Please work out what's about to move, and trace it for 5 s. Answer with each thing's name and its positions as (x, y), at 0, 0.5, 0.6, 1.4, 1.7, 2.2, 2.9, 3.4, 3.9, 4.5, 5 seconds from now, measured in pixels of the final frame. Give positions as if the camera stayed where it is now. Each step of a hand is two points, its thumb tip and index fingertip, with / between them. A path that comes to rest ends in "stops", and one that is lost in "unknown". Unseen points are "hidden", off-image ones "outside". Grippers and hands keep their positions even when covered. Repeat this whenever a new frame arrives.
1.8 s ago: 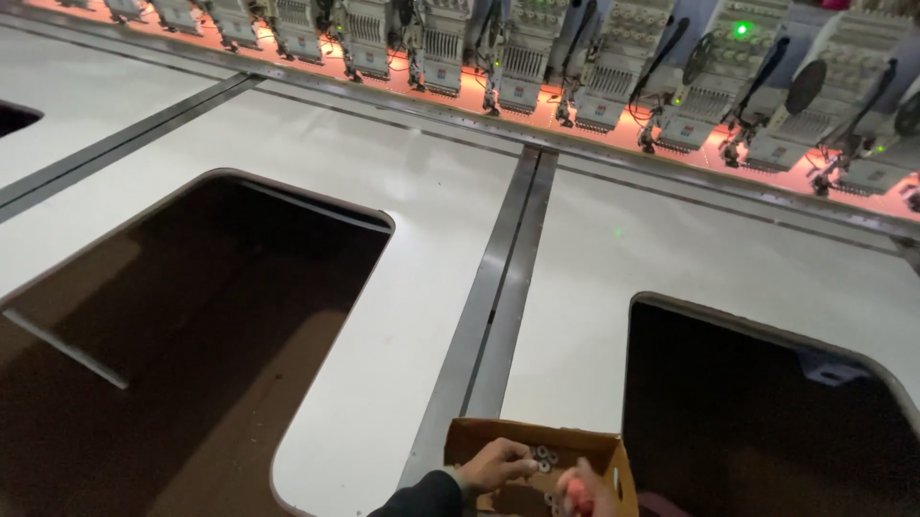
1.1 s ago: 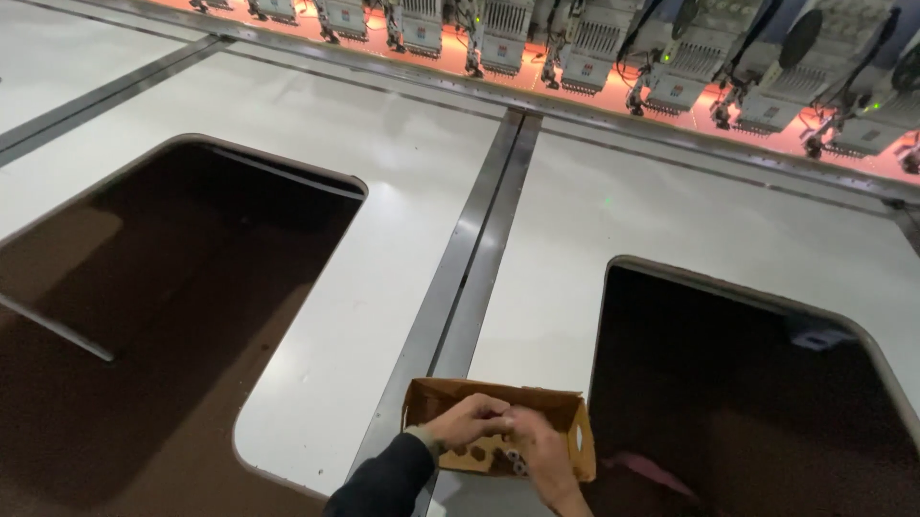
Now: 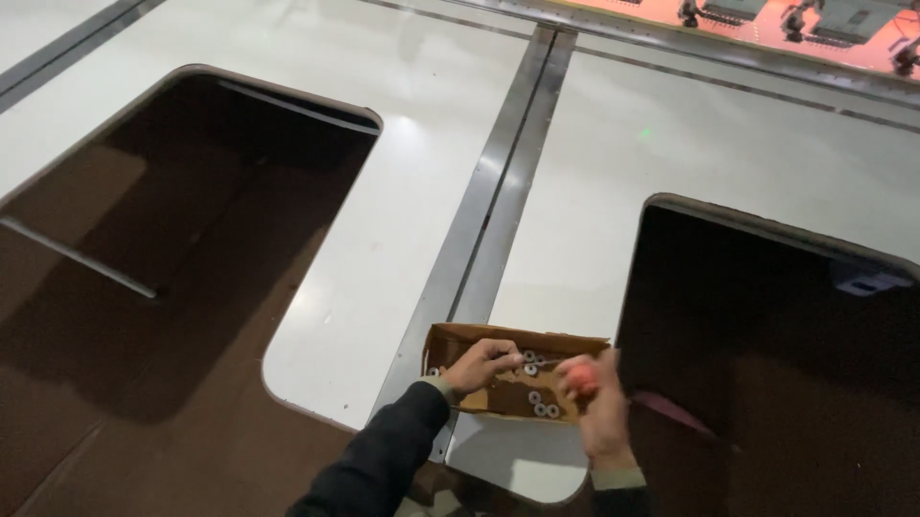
orange thread wad: (581, 376) (630, 371) (589, 356) (589, 376) (570, 381) (543, 388) (623, 369) (628, 361) (636, 367) (555, 364) (547, 364)
small metal bobbin: (517, 360) (523, 362) (537, 372) (523, 354) (528, 359) (537, 366) (524, 364) (516, 356) (521, 365) (537, 371) hidden
left hand: (525, 361)/(515, 372) (527, 360)/(520, 372) (537, 370)/(529, 382) (527, 354)/(523, 361) (542, 369)/(533, 375) (541, 365)/(532, 374) (526, 363)/(519, 371) (524, 357)/(518, 365) (525, 365)/(514, 372) (539, 373)/(525, 381) (542, 371)/(535, 379)
right hand: (612, 355)/(560, 373) (660, 360)/(604, 358) (607, 365)/(580, 344) (584, 374)/(570, 384) (535, 369)/(539, 357) (537, 380)/(532, 371) (628, 365)/(603, 360) (636, 359)/(609, 349) (644, 363)/(621, 358) (563, 373)/(551, 355) (548, 373)/(545, 364)

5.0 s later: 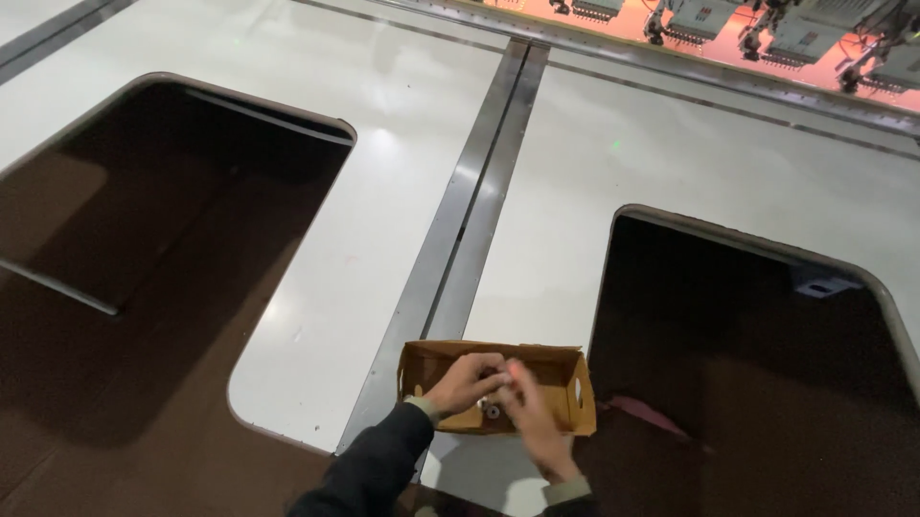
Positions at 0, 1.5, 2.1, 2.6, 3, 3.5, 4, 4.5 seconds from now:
orange thread wad: (515, 372) (552, 394) (657, 386) (603, 371) (564, 375) (594, 382) (573, 380) (544, 374)
small metal bobbin: hidden hidden (499, 373) (493, 368) (488, 365) (480, 364) (488, 370) (497, 372)
left hand: (510, 379)/(504, 387) (473, 405)/(487, 373) (502, 371)/(497, 382) (496, 368)/(489, 379) (492, 367)/(488, 376) (485, 362)/(479, 372) (492, 369)/(485, 379) (500, 369)/(490, 382)
right hand: (515, 381)/(513, 371) (530, 383)/(532, 408) (674, 388)/(627, 399) (602, 365)/(587, 378) (564, 376)/(544, 382) (596, 372)/(576, 380) (575, 373)/(553, 383) (557, 367)/(530, 362)

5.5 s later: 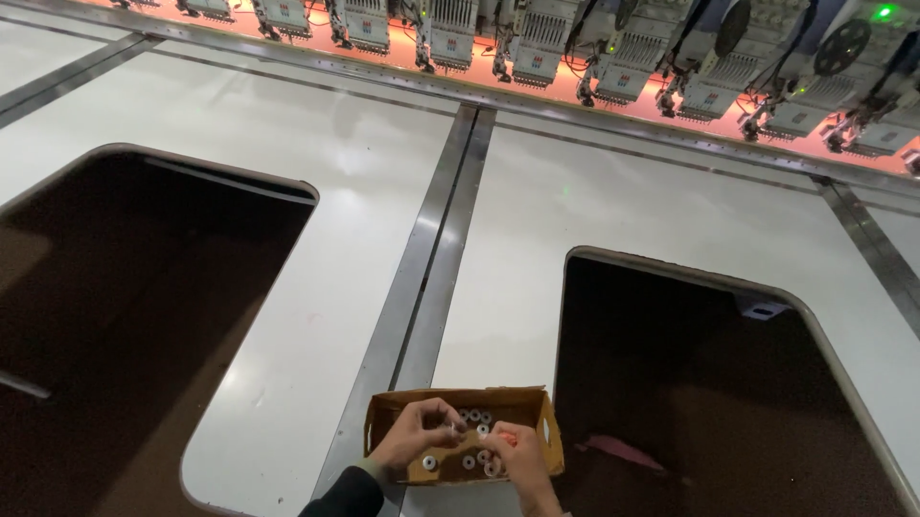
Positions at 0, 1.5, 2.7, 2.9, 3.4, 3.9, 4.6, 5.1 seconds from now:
orange thread wad: (507, 439) (511, 403) (512, 431) (526, 429) (520, 374) (572, 396) (475, 448) (469, 447)
small metal bobbin: (457, 428) (491, 416) (475, 435) (454, 424) (507, 426) (488, 424) (471, 413) (470, 410)
left hand: (458, 432)/(457, 425) (492, 417)/(486, 431) (474, 442)/(482, 429) (467, 431)/(458, 423) (510, 430)/(521, 425) (492, 421)/(486, 436) (472, 412)/(465, 425) (473, 407)/(466, 420)
right hand: (478, 434)/(494, 454) (522, 417)/(503, 407) (490, 426)/(502, 446) (496, 425)/(510, 449) (531, 389)/(513, 380) (591, 401)/(561, 396) (485, 432)/(479, 452) (473, 434)/(477, 452)

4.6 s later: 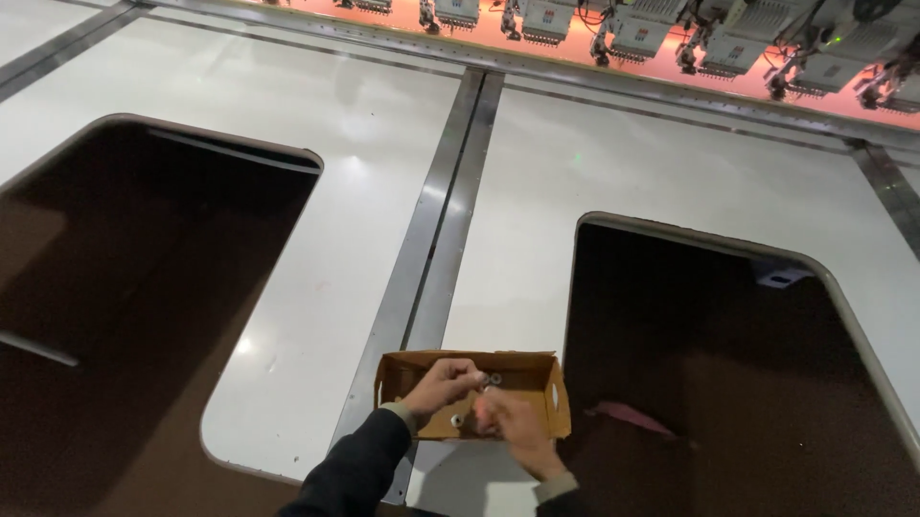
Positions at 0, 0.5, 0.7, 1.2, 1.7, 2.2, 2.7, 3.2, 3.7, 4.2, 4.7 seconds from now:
orange thread wad: (486, 412) (480, 412) (529, 370) (517, 403) (530, 400) (596, 369) (589, 386) (489, 395) (472, 407) (572, 362) (574, 391)
small metal bobbin: (482, 379) (481, 376) (475, 382) (477, 387) (463, 379) (422, 370) (406, 372) (415, 372) (443, 384) (417, 377) (425, 376)
small silver-white bobbin: hidden hidden hidden (462, 383) (451, 374) (516, 410) stops
left hand: (483, 378)/(476, 391) (484, 373)/(477, 386) (480, 383)/(472, 394) (478, 391)/(482, 386) (461, 377)/(462, 372) (425, 372)/(426, 368) (409, 379)/(409, 369) (413, 377)/(420, 369) (444, 390)/(444, 382) (422, 384)/(422, 375) (428, 385)/(428, 376)
right hand: (496, 397)/(490, 416) (484, 399)/(488, 416) (536, 364)/(510, 371) (488, 399)/(511, 418) (505, 395)/(519, 416) (591, 366)/(587, 351) (592, 384)/(579, 399) (493, 393)/(477, 403) (463, 410)/(466, 418) (568, 366)/(561, 351) (577, 374)/(564, 395)

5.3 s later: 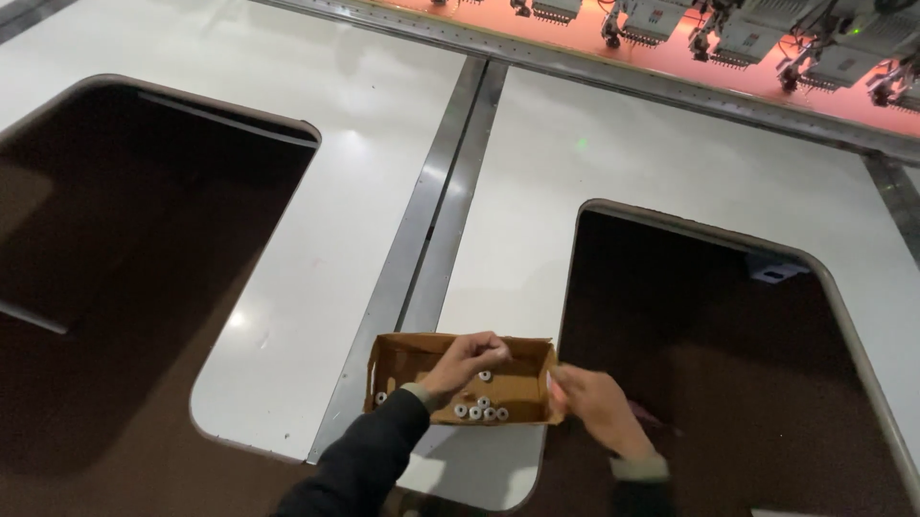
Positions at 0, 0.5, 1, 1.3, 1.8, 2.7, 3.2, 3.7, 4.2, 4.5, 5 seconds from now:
orange thread wad: (558, 391) (485, 391) (586, 362) (585, 369) (489, 363) (485, 369) (513, 357) (497, 408) (605, 363) (476, 389) (458, 383)
small metal bobbin: hidden hidden hidden hidden (464, 367) (446, 364) (456, 378) (468, 408) (432, 376) stops
left hand: (503, 354)/(502, 362) (484, 371)/(478, 380) (477, 372)/(466, 381) (455, 373)/(444, 383) (468, 375)/(474, 358) (447, 369)/(445, 363) (451, 386)/(454, 377) (475, 413)/(465, 399) (434, 384)/(432, 373) (437, 373)/(433, 370) (430, 376)/(432, 371)
right hand: (556, 366)/(547, 372) (477, 397)/(480, 390) (614, 357)/(587, 361) (604, 356)/(584, 365) (490, 368)/(480, 348) (481, 374)/(468, 362) (510, 365)/(503, 340) (470, 409)/(493, 421) (594, 364)/(592, 347) (482, 382)/(472, 404) (454, 378)/(444, 363)

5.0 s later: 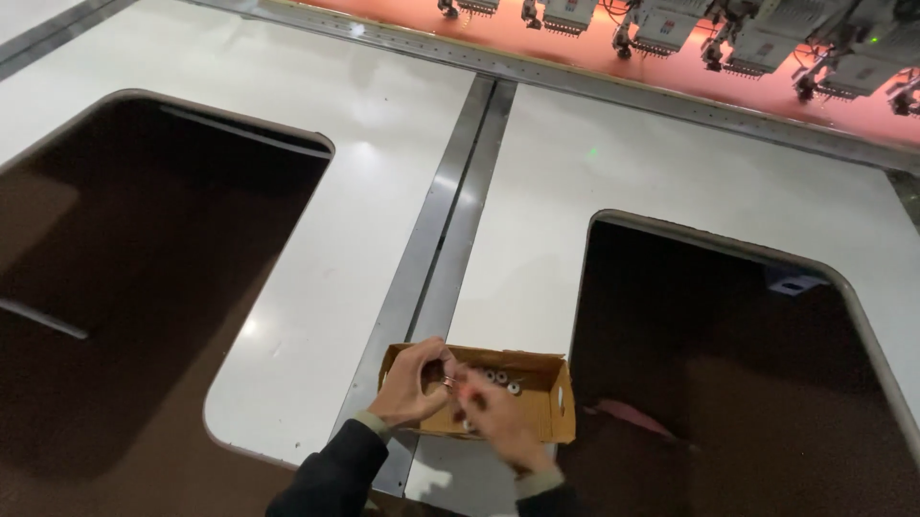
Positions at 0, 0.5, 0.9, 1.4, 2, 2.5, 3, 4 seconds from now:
orange thread wad: (469, 392) (665, 379) (537, 399) (473, 395) (504, 370) (700, 383) (668, 383) (476, 388)
right hand: (464, 387)/(455, 371) (657, 378)/(643, 359) (527, 406)/(520, 407) (464, 401)/(456, 389) (510, 377)/(490, 370) (679, 377)/(680, 355) (663, 386)/(652, 377) (489, 389)/(469, 376)

